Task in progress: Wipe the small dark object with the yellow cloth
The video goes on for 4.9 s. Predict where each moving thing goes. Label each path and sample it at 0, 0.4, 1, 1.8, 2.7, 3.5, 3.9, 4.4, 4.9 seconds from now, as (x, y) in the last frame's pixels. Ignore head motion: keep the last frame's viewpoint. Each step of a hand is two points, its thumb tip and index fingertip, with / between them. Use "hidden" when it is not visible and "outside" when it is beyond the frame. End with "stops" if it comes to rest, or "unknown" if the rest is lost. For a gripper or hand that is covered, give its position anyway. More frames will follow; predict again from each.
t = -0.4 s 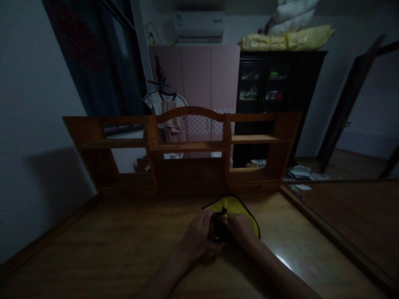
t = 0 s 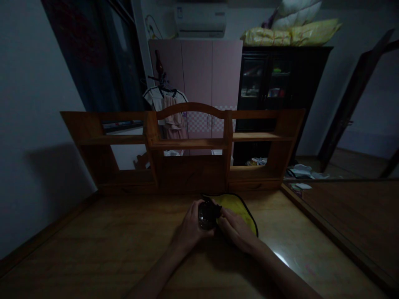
small dark glossy object: (206, 216) (210, 219) (214, 228) (215, 228) (215, 224) (215, 228) stops
left hand: (211, 227)/(206, 203) (214, 230)/(211, 205) (219, 243)/(218, 213) (219, 240)/(218, 213) (218, 237)/(217, 209) (219, 240)/(219, 213) stops
right hand: (221, 217)/(214, 206) (222, 216)/(216, 200) (222, 219)/(214, 208) (224, 218)/(219, 216) (223, 216)/(223, 219) (222, 219)/(217, 215) (223, 218)/(223, 218) (223, 225)/(217, 211) (224, 220)/(219, 213)

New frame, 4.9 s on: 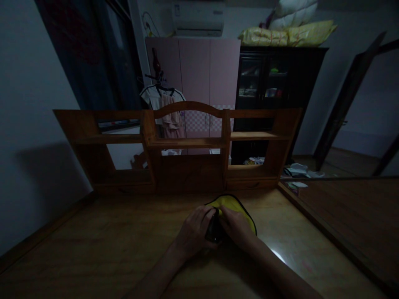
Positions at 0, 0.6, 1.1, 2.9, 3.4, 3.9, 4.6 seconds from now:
small dark glossy object: (214, 228) (212, 225) (213, 226) (208, 216) (209, 220) (213, 228) (212, 222)
yellow cloth with black trim: (234, 210) (235, 212) (234, 212) (232, 229) (232, 229) (232, 229) (227, 213)
left hand: (218, 241)/(216, 211) (214, 237)/(215, 209) (218, 240)/(216, 211) (215, 227)/(207, 202) (216, 235)/(212, 207) (221, 247)/(217, 213) (222, 244)/(215, 211)
right hand: (222, 218)/(217, 212) (222, 221)/(214, 205) (221, 219)/(212, 206) (244, 222)/(240, 199) unknown

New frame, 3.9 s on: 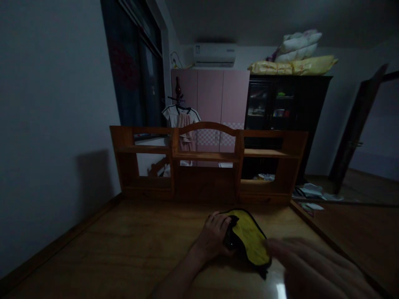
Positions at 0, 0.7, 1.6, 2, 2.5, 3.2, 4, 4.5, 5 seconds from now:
yellow cloth with black trim: (250, 238) (242, 223) (246, 224) (247, 224) (246, 224) (245, 226) (247, 235) (244, 231) (244, 231)
left hand: (237, 255)/(233, 221) (238, 251)/(231, 219) (237, 247)/(233, 218) (235, 244)/(231, 216) (233, 239)/(229, 214) (233, 236)/(233, 216) (227, 237)/(237, 216) (227, 231)/(233, 215) (233, 236)/(234, 216)
right hand: (282, 268)/(264, 248) (239, 223)/(235, 217) (235, 226)/(233, 225) (238, 223)/(230, 211) (236, 223)/(234, 222) (236, 222)/(234, 225) (242, 227)/(236, 217) (239, 226)/(236, 221) (240, 228)/(234, 220)

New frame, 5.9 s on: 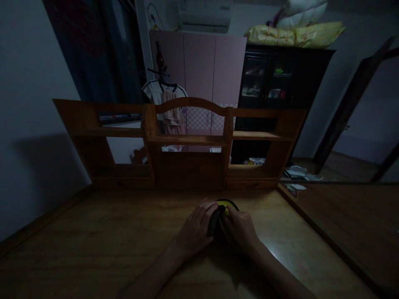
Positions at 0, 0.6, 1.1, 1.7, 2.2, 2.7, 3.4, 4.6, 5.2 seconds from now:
left hand: (212, 228)/(219, 208) (212, 228)/(216, 207) (216, 233)/(219, 210) (216, 233)/(218, 210) (219, 238)/(219, 210) (219, 238)/(219, 210) (218, 236)/(219, 210) (221, 241)/(218, 209) (221, 242)/(219, 210)
right hand: (225, 215)/(224, 214) (219, 219)/(216, 211) (223, 219)/(218, 214) (221, 219)/(215, 214) (220, 221)/(214, 212) (220, 218)/(216, 212) (222, 220)/(217, 213) (222, 218)/(224, 224) (222, 219)/(217, 215)

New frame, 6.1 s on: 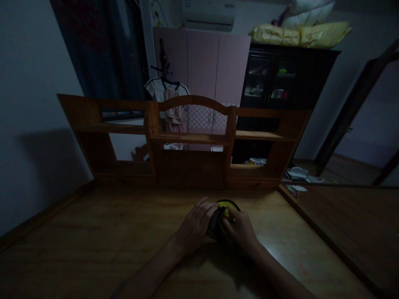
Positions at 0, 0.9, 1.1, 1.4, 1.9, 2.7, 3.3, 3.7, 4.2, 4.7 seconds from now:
right hand: (224, 218)/(223, 218) (223, 220)/(221, 215) (223, 219)/(223, 218) (223, 219)/(221, 218) (221, 220)/(219, 215) (223, 220)/(221, 213) (222, 221)/(220, 211) (224, 221)/(220, 209) (221, 221)/(218, 209) (225, 219)/(221, 211)

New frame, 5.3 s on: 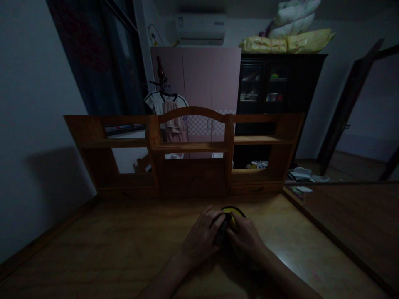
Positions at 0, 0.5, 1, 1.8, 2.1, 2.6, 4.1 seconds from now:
left hand: (218, 238)/(227, 217) (216, 238)/(225, 216) (223, 243)/(225, 218) (226, 247)/(226, 217) (225, 247)/(224, 216) (224, 243)/(222, 215) (225, 247)/(225, 217)

